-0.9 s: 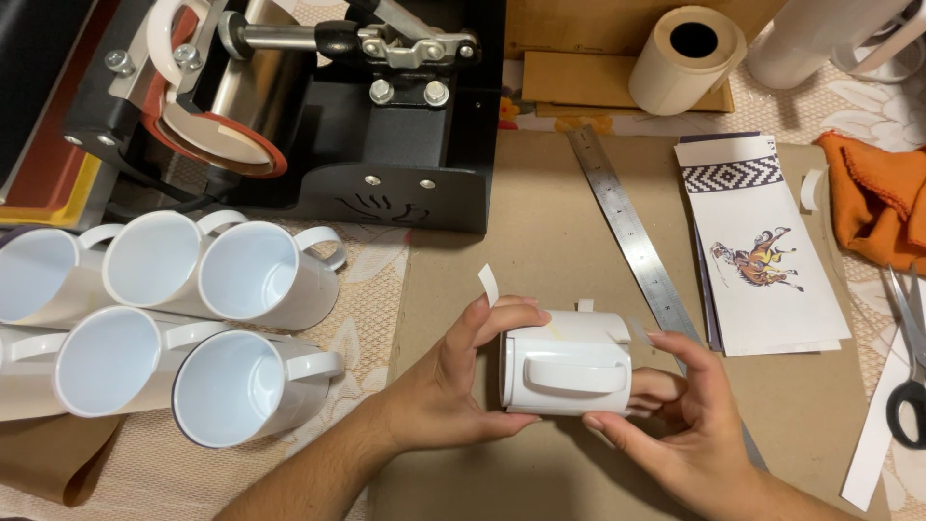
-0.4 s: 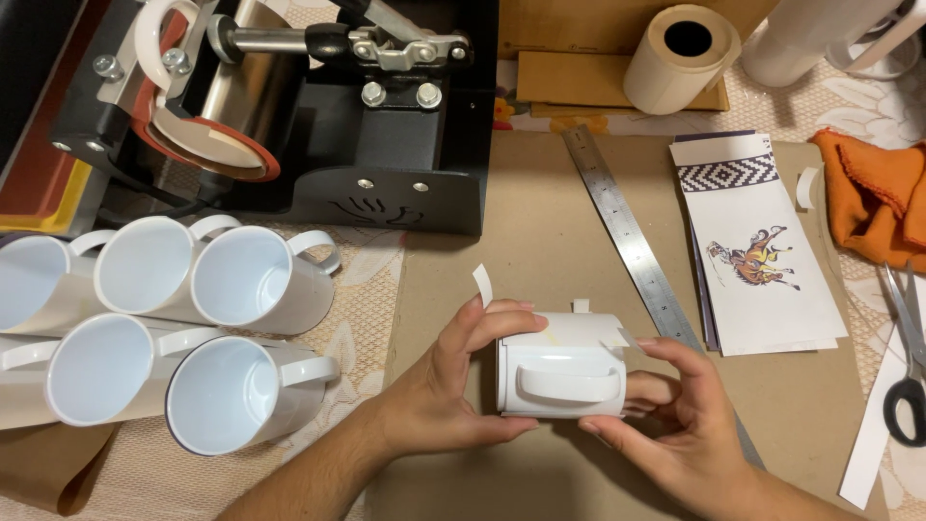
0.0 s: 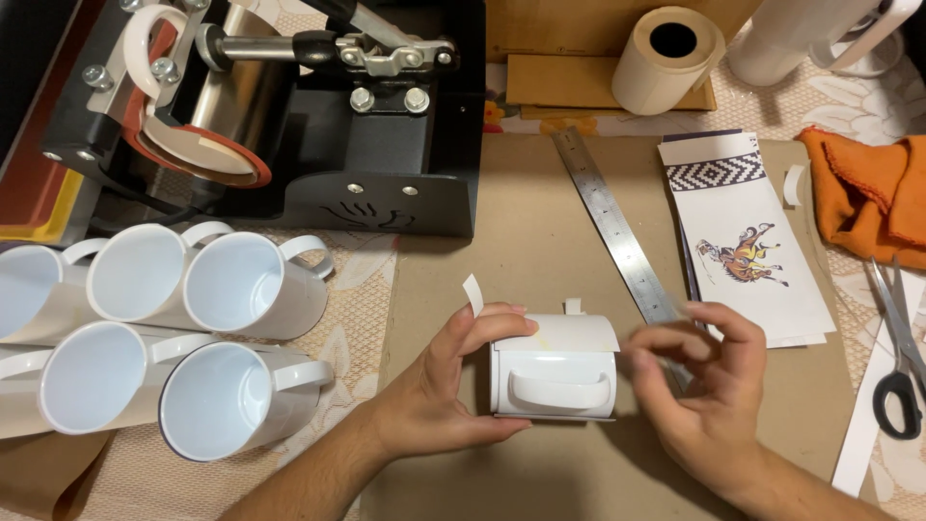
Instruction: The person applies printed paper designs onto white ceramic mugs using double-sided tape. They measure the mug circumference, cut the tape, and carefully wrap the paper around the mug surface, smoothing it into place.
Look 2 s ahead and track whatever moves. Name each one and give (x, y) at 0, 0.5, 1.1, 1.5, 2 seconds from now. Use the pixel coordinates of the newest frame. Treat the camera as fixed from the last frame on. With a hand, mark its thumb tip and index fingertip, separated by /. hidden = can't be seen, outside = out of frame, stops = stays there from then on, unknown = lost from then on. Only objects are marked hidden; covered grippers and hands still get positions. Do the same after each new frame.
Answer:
white mug wrapped in paper: (554, 368) (554, 372) (560, 370) (535, 346) (543, 346)
small white tape strip: (473, 294) (480, 301) (506, 339) (442, 424) (456, 282)
small translucent tape piece: (674, 305) (617, 331) (626, 317) (616, 304) (605, 290)
left hand: (523, 422)/(464, 314) (522, 425)/(473, 322) (542, 423)/(504, 353) (524, 413)/(459, 383) (529, 397)/(454, 301)
right hand: (635, 362)/(680, 312) (604, 350)/(628, 333) (607, 356)/(644, 332) (653, 347)/(683, 278) (588, 388)/(610, 300)

